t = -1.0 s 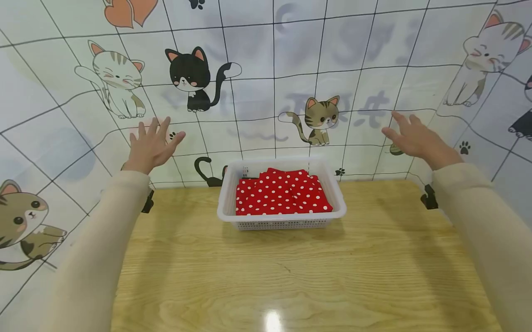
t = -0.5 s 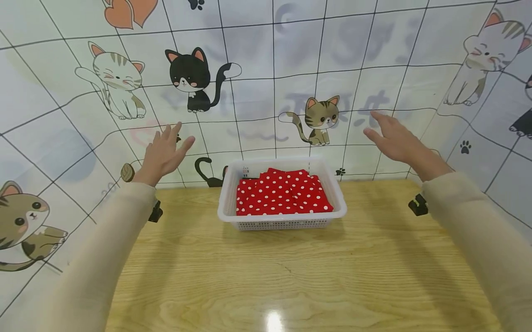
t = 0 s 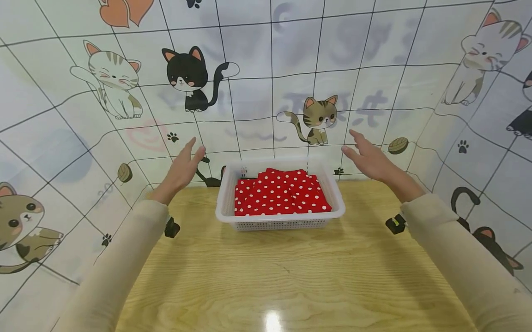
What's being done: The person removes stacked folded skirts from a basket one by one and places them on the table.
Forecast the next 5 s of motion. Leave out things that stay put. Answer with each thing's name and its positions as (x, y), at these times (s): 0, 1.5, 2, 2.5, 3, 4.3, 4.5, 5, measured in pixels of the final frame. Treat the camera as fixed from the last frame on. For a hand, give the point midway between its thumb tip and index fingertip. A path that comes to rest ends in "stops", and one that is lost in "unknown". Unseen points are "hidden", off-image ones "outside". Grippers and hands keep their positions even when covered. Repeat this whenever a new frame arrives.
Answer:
red polka-dot skirt: (280, 194) (280, 194) (280, 194) (280, 194) (277, 193) (277, 187) (277, 182) (274, 173)
left hand: (202, 142) (245, 171) (251, 178) (254, 186) (256, 185) (257, 182) (256, 178) (252, 168)
right hand: (349, 137) (316, 170) (310, 176) (310, 183) (307, 182) (308, 178) (307, 174) (307, 163)

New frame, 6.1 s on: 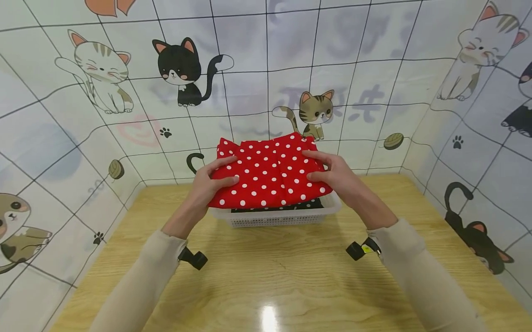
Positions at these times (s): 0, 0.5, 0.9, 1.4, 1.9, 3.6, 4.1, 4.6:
red polka-dot skirt: (269, 173) (238, 175) (207, 174) (179, 177) (163, 187) (173, 206) stops
left hand: (239, 167) (209, 169) (180, 168) (155, 172) (141, 180) (148, 205) (166, 180) (206, 168)
right hand: (307, 163) (276, 166) (245, 166) (217, 174) (195, 188) (193, 225) (191, 191) (267, 162)

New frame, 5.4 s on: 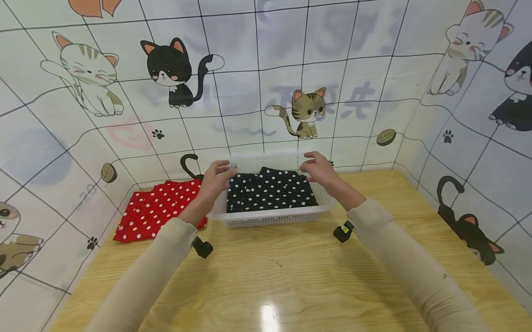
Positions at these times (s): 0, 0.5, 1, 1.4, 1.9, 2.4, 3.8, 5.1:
black polka-dot skirt: (270, 192) (270, 192) (271, 192) (271, 191) (271, 191) (270, 191) (272, 183) (286, 166)
left hand: (234, 166) (239, 174) (244, 183) (245, 183) (247, 183) (245, 183) (242, 178) (254, 163)
right hand: (306, 160) (306, 169) (302, 180) (302, 181) (302, 179) (297, 179) (299, 171) (318, 154)

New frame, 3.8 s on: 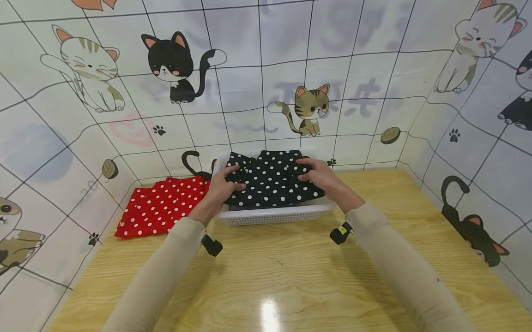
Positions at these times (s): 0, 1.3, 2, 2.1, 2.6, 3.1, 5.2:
black polka-dot skirt: (274, 181) (288, 164) (314, 165) (318, 166) (341, 167) (365, 170) (377, 191)
left hand: (244, 176) (256, 161) (280, 164) (283, 164) (308, 167) (335, 171) (349, 202)
right hand: (301, 169) (321, 152) (344, 152) (347, 153) (370, 155) (394, 158) (412, 186)

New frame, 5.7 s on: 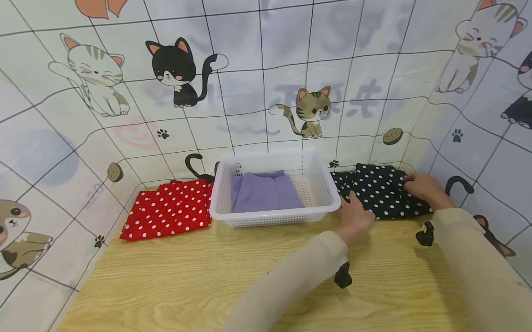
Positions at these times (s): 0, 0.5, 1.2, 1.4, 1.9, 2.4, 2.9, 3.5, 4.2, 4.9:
left hand: (363, 201) (359, 174) (260, 159) (250, 165) (246, 175) (254, 186) (251, 184) (257, 193) (260, 193) (260, 186)
right hand: (413, 182) (391, 159) (329, 147) (314, 153) (296, 173) (292, 187) (291, 191) (290, 192) (287, 187) (289, 184)

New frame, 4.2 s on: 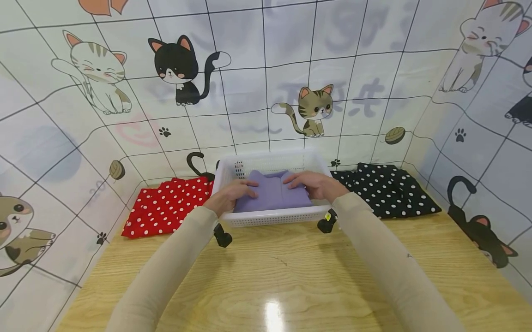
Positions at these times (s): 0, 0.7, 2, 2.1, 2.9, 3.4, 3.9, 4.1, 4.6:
lavender skirt: (273, 192) (274, 190) (275, 188) (275, 187) (277, 173) (279, 176) (282, 187) (282, 190) (283, 204)
left hand: (261, 192) (262, 185) (260, 182) (260, 181) (257, 168) (259, 170) (259, 179) (258, 182) (257, 196)
right hand: (289, 186) (291, 183) (292, 180) (293, 178) (296, 165) (300, 167) (304, 175) (304, 179) (305, 193)

